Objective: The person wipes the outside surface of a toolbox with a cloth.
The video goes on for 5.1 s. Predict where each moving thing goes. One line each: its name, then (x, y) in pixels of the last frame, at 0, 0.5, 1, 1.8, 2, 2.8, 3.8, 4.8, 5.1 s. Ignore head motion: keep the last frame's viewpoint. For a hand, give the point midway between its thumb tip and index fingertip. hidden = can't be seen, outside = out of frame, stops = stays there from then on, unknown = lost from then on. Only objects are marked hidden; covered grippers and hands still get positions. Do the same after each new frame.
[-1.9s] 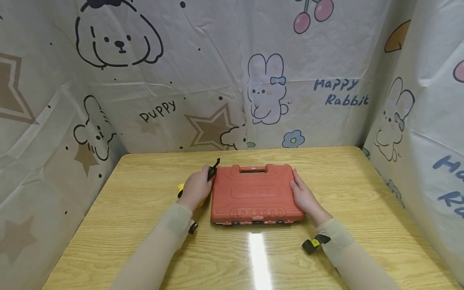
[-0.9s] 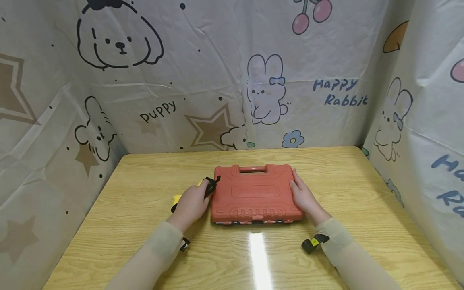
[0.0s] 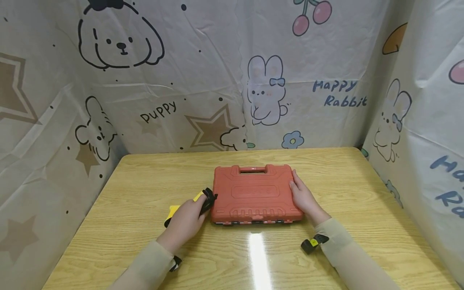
yellow cloth with black trim: (188, 208) (186, 213) (184, 217) (183, 222) (181, 224) (182, 232) (217, 216) (241, 212) (244, 212)
left hand: (204, 205) (204, 211) (204, 215) (204, 220) (203, 218) (194, 200) (206, 192) (225, 186) (227, 186)

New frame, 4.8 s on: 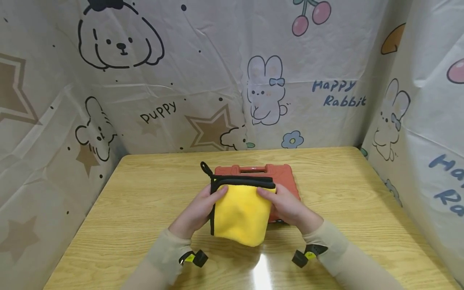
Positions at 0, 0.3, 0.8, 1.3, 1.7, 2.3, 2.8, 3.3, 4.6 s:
red and black plastic toolbox: (255, 194) (255, 194) (255, 194) (255, 194) (255, 194) (255, 194) (255, 194) (258, 195) (255, 184)
yellow cloth with black trim: (241, 211) (245, 211) (250, 210) (269, 196) (281, 183) (306, 166) (317, 159) (319, 158) (324, 157)
left hand: (226, 186) (227, 185) (233, 183) (229, 168) (240, 164) (249, 163) (252, 165) (252, 171) (249, 157)
right hand: (247, 187) (251, 186) (257, 185) (275, 173) (291, 165) (316, 154) (329, 151) (333, 151) (337, 151)

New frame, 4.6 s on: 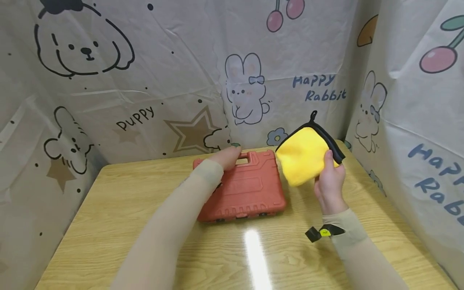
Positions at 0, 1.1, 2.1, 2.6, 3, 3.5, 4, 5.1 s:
red and black plastic toolbox: (240, 186) (236, 162) (237, 169) (238, 184) (238, 191) (240, 194) (241, 197) (241, 199)
yellow cloth with black trim: (307, 154) (316, 150) (315, 151) (313, 151) (312, 152) (310, 154) stops
left hand: (234, 158) (233, 141) (238, 164) (239, 191) (240, 207) (244, 216) (248, 221) (245, 223)
right hand: (319, 148) (329, 146) (329, 146) (327, 147) (325, 147) (323, 148) stops

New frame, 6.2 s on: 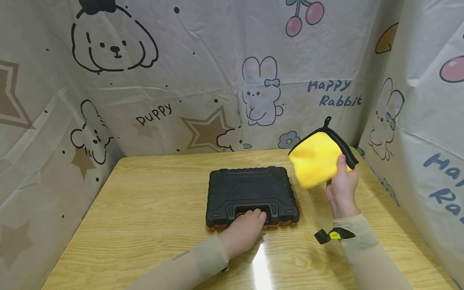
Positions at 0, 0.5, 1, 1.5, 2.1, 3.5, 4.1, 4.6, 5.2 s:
yellow cloth with black trim: (319, 158) (319, 158) (318, 159) (309, 160) (268, 151) (231, 173) (229, 177) (230, 180) (234, 188)
left hand: (257, 222) (225, 180) (205, 179) unknown
right hand: (332, 152) (333, 152) (330, 153) (319, 151) (266, 135) (210, 172) (210, 185) (211, 188) (215, 200)

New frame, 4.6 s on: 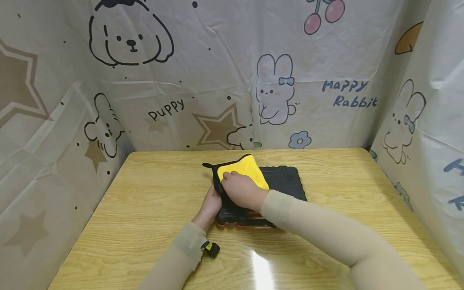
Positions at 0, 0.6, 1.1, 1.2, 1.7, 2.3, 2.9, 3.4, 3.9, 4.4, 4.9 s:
yellow cloth with black trim: (241, 178) (245, 186) (249, 197) (249, 199) (251, 208) (252, 204) (252, 189) (254, 176) (255, 170) stops
right hand: (222, 186) (227, 197) (230, 212) (230, 215) (232, 224) (235, 218) (234, 199) (235, 185) (235, 174) stops

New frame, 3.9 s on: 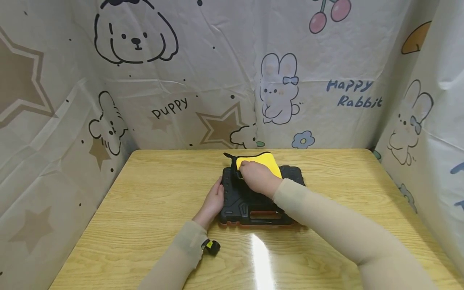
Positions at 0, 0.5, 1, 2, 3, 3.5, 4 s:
yellow cloth with black trim: (257, 170) (258, 169) (258, 171) (265, 185) (271, 205) (271, 198) (274, 184)
right hand: (238, 173) (239, 170) (238, 173) (247, 198) (252, 219) (252, 211) (253, 194)

